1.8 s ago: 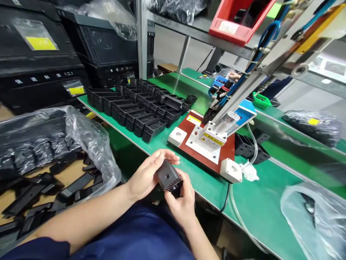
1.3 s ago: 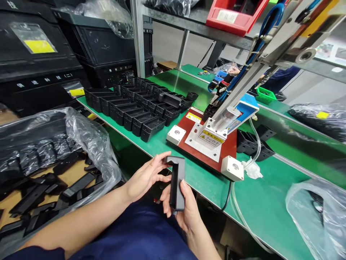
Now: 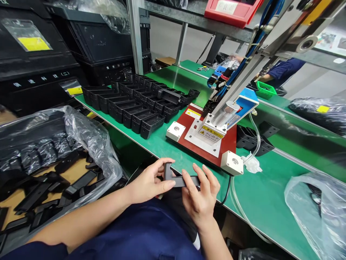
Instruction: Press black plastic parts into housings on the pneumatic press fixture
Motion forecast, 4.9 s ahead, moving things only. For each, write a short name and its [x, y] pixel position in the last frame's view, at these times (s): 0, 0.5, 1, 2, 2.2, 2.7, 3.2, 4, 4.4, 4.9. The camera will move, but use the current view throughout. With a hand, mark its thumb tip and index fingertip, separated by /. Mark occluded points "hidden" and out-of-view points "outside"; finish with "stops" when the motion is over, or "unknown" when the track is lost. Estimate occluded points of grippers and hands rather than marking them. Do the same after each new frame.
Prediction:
black L-shaped ribbed plastic part: [181, 180] [187, 196] [189, 189] [239, 108] [234, 110] [227, 107] stops
small black rubber ring: hidden hidden hidden hidden hidden hidden hidden [273, 120] [233, 103] hidden
left hand: [175, 183]/[175, 163] [165, 200]/[178, 169] [174, 199]/[186, 170] [227, 92]/[228, 97] [226, 94]/[226, 99] [199, 116]/[198, 103] [173, 145]/[174, 143] [175, 147]/[176, 146] [174, 146]/[175, 147] [173, 145]/[174, 148]
right hand: [189, 182]/[183, 172] [191, 200]/[194, 207] [202, 186]/[205, 179] [243, 107]/[247, 101] [238, 110]/[244, 102] [265, 146]/[270, 139] [310, 189]/[315, 193] [287, 128]/[281, 121] [244, 108]/[234, 107] [222, 112]/[227, 98]

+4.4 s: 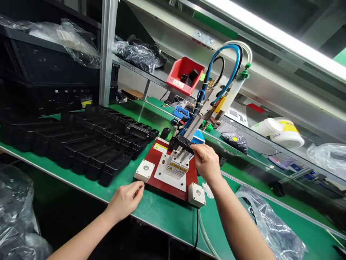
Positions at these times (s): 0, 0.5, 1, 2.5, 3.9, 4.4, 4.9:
black rectangular plastic housing: hidden hidden hidden outside [176, 230] [167, 259] [158, 240]
left hand: [142, 188]/[144, 189] [142, 187]/[143, 190] [140, 182]/[144, 177] outside [167, 250]/[164, 211] [160, 246]/[163, 214] [154, 216]/[152, 215]
right hand: [196, 150]/[190, 148] [183, 152]/[185, 141] [195, 197]/[196, 186] outside [174, 244]/[181, 216] unknown

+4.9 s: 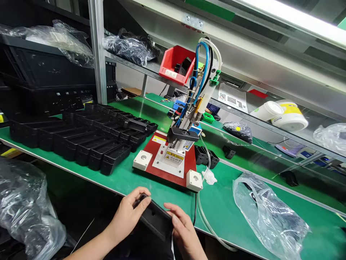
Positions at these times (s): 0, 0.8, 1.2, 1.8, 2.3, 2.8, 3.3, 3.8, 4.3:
black rectangular plastic housing: [155, 217] [154, 206] [173, 168] [172, 172] [186, 158] [189, 131] [188, 131] [188, 132] [188, 126]
left hand: [150, 197]/[150, 198] [150, 192]/[150, 194] [172, 168]/[163, 149] [175, 173]/[177, 172] [176, 152]/[176, 146] [182, 120]/[185, 123] [179, 119]/[185, 122] [179, 121]/[184, 124] [180, 119]/[184, 120]

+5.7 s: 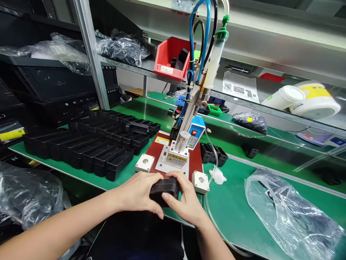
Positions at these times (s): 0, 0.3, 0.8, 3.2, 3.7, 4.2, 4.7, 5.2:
black L-shaped ribbed plastic part: [163, 192] [167, 199] [186, 201] hidden hidden hidden hidden hidden
black rectangular plastic housing: [164, 188] [166, 191] [184, 192] hidden hidden hidden hidden hidden
black L-shaped ribbed plastic part: hidden hidden hidden hidden outside [62, 219] [138, 209] [149, 228]
left hand: [161, 218]/[165, 184] [156, 179]/[162, 178] [172, 202]/[172, 175] outside outside [32, 218]/[65, 208] [131, 191]/[151, 199] [146, 202]/[159, 237]
right hand: [165, 194]/[168, 177] [181, 188]/[180, 181] [201, 194]/[195, 188] unknown

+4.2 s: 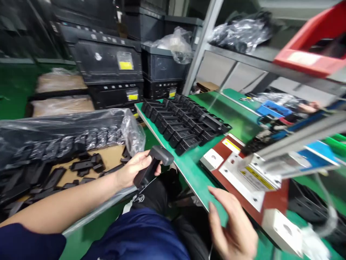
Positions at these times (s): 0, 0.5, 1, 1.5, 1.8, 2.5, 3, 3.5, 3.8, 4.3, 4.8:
black L-shaped ribbed plastic part: [153, 165] [201, 203] [211, 231] [207, 233] [205, 231] [226, 228] [323, 183] [306, 159] [304, 164] [302, 165] [299, 162]
left hand: [153, 156]/[161, 160] [204, 181]/[222, 205] [212, 201]/[225, 251] [212, 206]/[223, 242] [211, 205]/[220, 245] [239, 250]/[235, 227] [308, 173]/[305, 155] [290, 143]/[299, 144] [288, 143]/[298, 147] [285, 148]/[286, 139] [205, 179]/[211, 176]
right hand: [209, 210]/[213, 194] [238, 233]/[234, 220] [236, 228]/[243, 221] [244, 231]/[234, 218] [252, 229]/[232, 217] [236, 238]/[234, 215] outside [337, 177]/[335, 171] [330, 183]/[327, 176] outside/[343, 181] outside

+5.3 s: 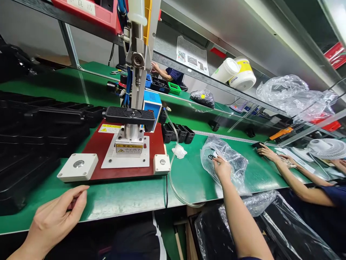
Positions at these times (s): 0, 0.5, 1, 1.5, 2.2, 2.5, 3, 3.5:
small black rubber ring: [211, 157] [212, 165] [215, 166] [162, 132] hidden hidden hidden hidden
left hand: [85, 192]/[88, 189] [82, 195]/[86, 190] [84, 194]/[89, 190] [85, 193]/[91, 189] [81, 192]/[90, 188] [71, 191]/[75, 183] [82, 176]/[83, 166] [87, 171]/[84, 163]
right hand: [213, 160]/[213, 159] [214, 165]/[214, 166] [214, 161]/[217, 163] [170, 140]/[165, 138] [120, 125]/[121, 107] [153, 151]/[152, 138] [158, 171]/[158, 161] [162, 172]/[162, 161]

